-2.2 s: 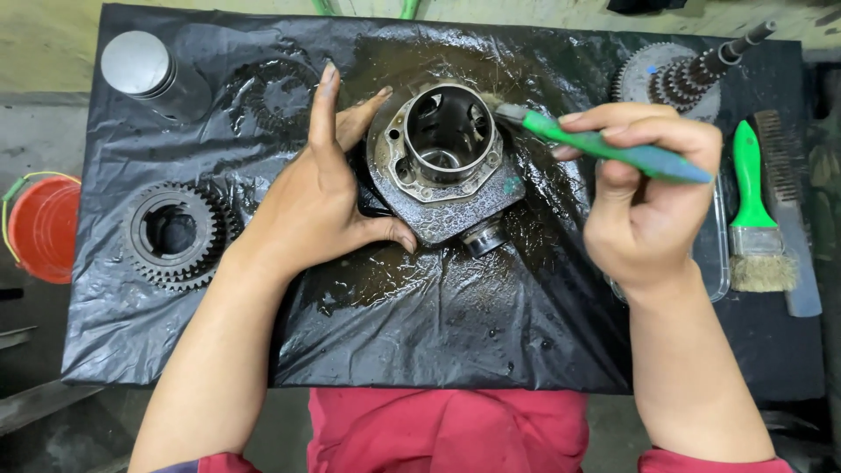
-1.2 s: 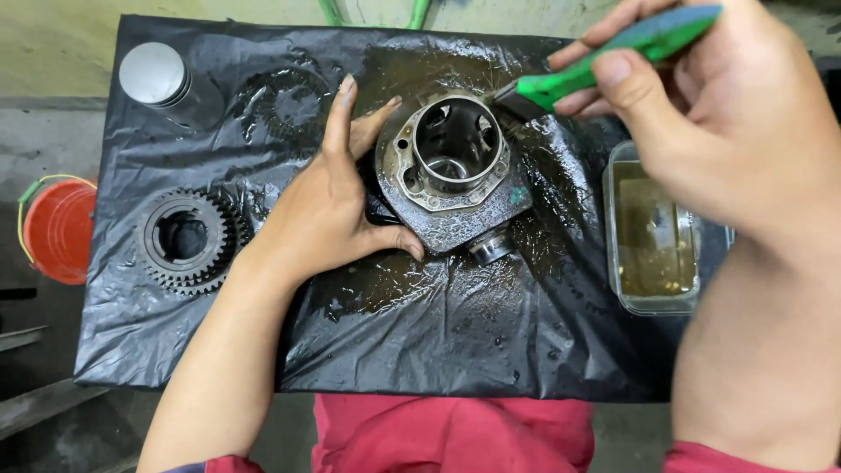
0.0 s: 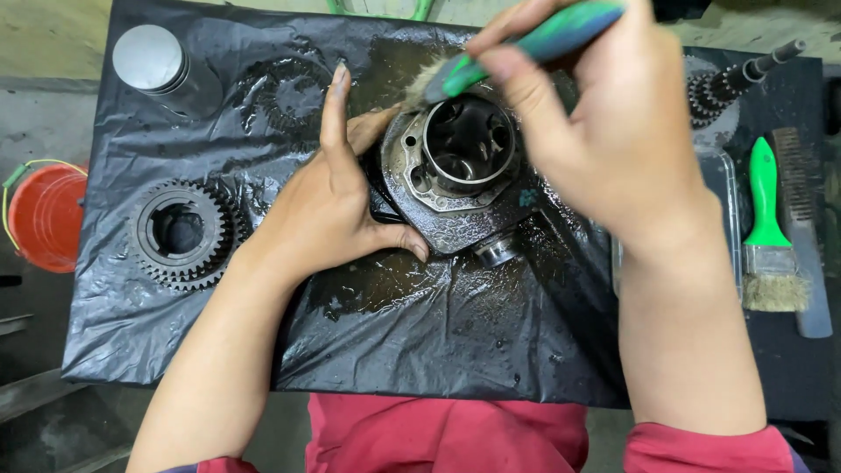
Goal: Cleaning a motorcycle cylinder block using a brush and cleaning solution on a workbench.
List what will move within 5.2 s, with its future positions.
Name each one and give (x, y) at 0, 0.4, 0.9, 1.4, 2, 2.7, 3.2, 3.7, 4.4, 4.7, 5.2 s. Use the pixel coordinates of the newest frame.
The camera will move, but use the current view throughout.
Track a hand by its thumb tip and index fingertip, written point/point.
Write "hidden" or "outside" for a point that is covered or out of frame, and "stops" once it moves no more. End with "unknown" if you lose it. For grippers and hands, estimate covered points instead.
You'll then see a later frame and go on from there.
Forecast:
green-handled paintbrush with worn grey patches: (506, 55) (560, 54) (612, 53) (623, 67) (661, 146) (595, 218) (646, 114) (626, 118) (654, 111) (653, 110) (659, 107)
left hand: (431, 259)/(334, 83) (429, 259)/(338, 83) (430, 259)/(340, 81) (430, 257)/(343, 79) (430, 256)/(344, 80) (429, 256)/(343, 80) (429, 259)/(346, 79) (428, 259)/(346, 79) (450, 277)/(410, 98) (451, 274)/(406, 97) (459, 275)/(411, 100)

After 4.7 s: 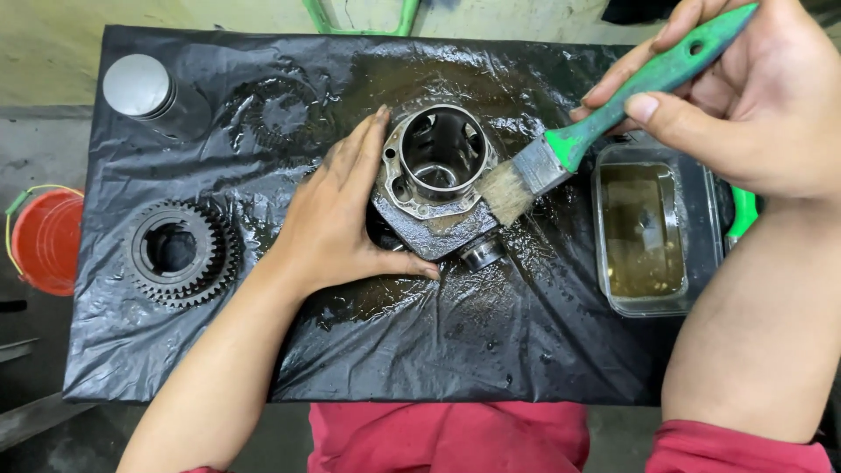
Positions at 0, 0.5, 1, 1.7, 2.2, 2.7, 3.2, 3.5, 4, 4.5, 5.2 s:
green-handled paintbrush with worn grey patches: (614, 113) (620, 110) (619, 108) (620, 107) (632, 112) (621, 120) (606, 166) (600, 184) (616, 162) (633, 125) (584, 114)
left hand: (436, 279)/(382, 111) (444, 279)/(388, 113) (430, 273)/(388, 119) (421, 266)/(412, 101) (426, 274)/(409, 102) stops
right hand: (635, 107)/(671, 52) (646, 100)/(682, 45) (645, 101)/(682, 46) (646, 99)/(683, 44) (653, 105)/(699, 45) (643, 123)/(679, 75) (587, 199)/(598, 181) (593, 214)/(608, 189) (617, 187)/(640, 157) (644, 126)/(672, 86) (615, 93)/(626, 41)

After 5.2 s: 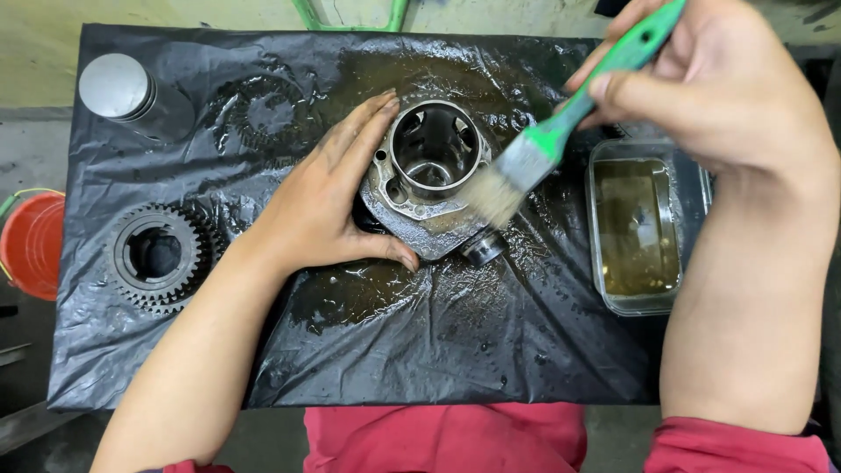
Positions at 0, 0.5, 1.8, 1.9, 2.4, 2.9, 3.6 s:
green-handled paintbrush with worn grey patches: (574, 110) (565, 117) (602, 86) (610, 84) (623, 69) (602, 89) (584, 127)
right hand: (606, 88)/(617, 34) (582, 85)/(603, 21) (627, 40)/outside (643, 33)/outside (657, 15)/outside (619, 35)/outside (586, 94)/(623, 55)

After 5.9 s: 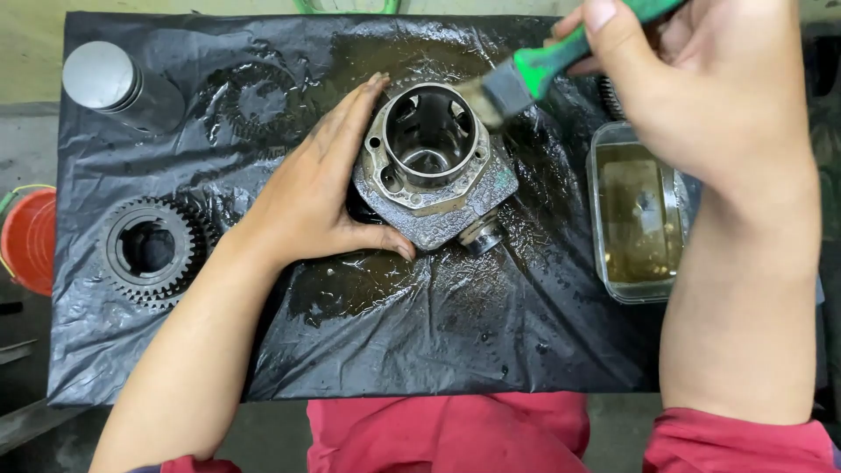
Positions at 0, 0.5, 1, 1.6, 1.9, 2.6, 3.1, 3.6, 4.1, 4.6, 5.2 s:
green-handled paintbrush with worn grey patches: (576, 46) (579, 58) (596, 74) (636, 92) (621, 86) (512, 184) (549, 148) (540, 160) (594, 115) (624, 116) (608, 155)
right hand: outside/(595, 1) (597, 10)/(609, 6) (602, 30)/(611, 37) (644, 60)/(631, 65) (604, 92)/(639, 55) (474, 196)/(505, 168) (524, 130)/(560, 105) (505, 162)/(542, 120) (563, 98)/(606, 62) (590, 110)/(638, 78) (567, 129)/(613, 94)

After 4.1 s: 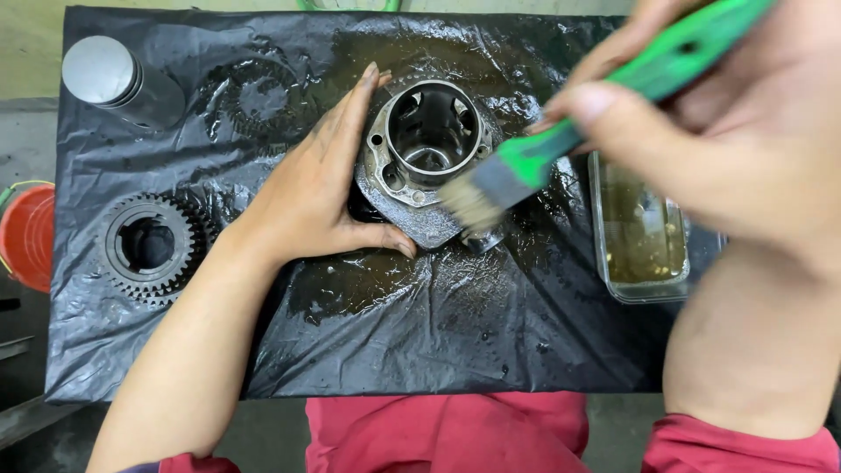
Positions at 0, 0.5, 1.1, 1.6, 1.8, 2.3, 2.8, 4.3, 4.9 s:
green-handled paintbrush with worn grey patches: (598, 112) (628, 113) (612, 151) (587, 144) (566, 142) (576, 123) (570, 121) (581, 110) (588, 106)
right hand: (567, 95)/(611, 59) (594, 107)/(642, 75) (570, 126)/(617, 90) (566, 148)/(619, 91) (549, 143)/(584, 89) (564, 121)/(606, 59) (565, 112)/(606, 59) (574, 92)/(619, 25) (587, 87)/(629, 16)

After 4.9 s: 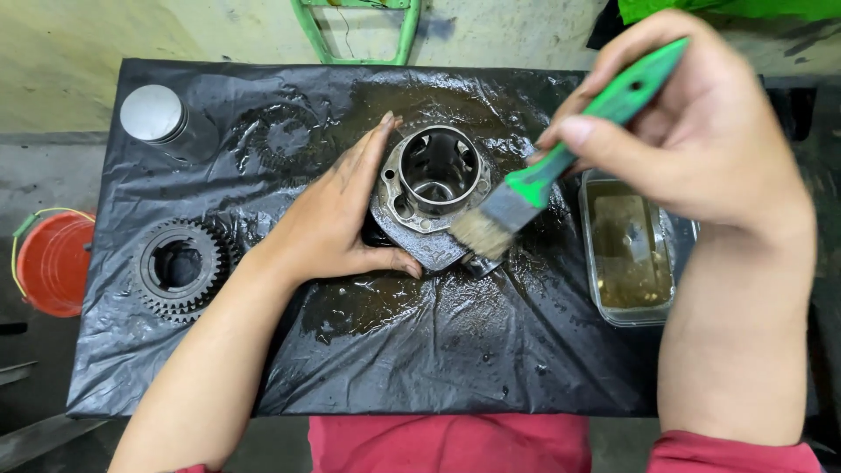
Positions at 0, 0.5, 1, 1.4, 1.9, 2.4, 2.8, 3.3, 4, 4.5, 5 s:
green-handled paintbrush with worn grey patches: (568, 150) (572, 145) (580, 124) (613, 89) (547, 166) (578, 143) (605, 101) (616, 77) (574, 107) (589, 85) (588, 84)
left hand: (417, 280)/(389, 123) (417, 282)/(389, 121) (417, 283)/(387, 122) (418, 280)/(388, 121) (417, 281)/(389, 123) (417, 279)/(389, 122) (417, 280)/(389, 122) (418, 281)/(387, 120) (419, 277)/(356, 107) (417, 274)/(354, 114) (416, 274)/(359, 116)
right hand: (566, 134)/(596, 82) (571, 118)/(606, 67) (583, 96)/(618, 50) (618, 62)/(646, 38) (535, 155)/(563, 110) (574, 118)/(624, 60) (604, 70)/(648, 40) (619, 42)/(668, 20) (548, 115)/(590, 95) (572, 79)/(631, 48) (575, 71)/(639, 32)

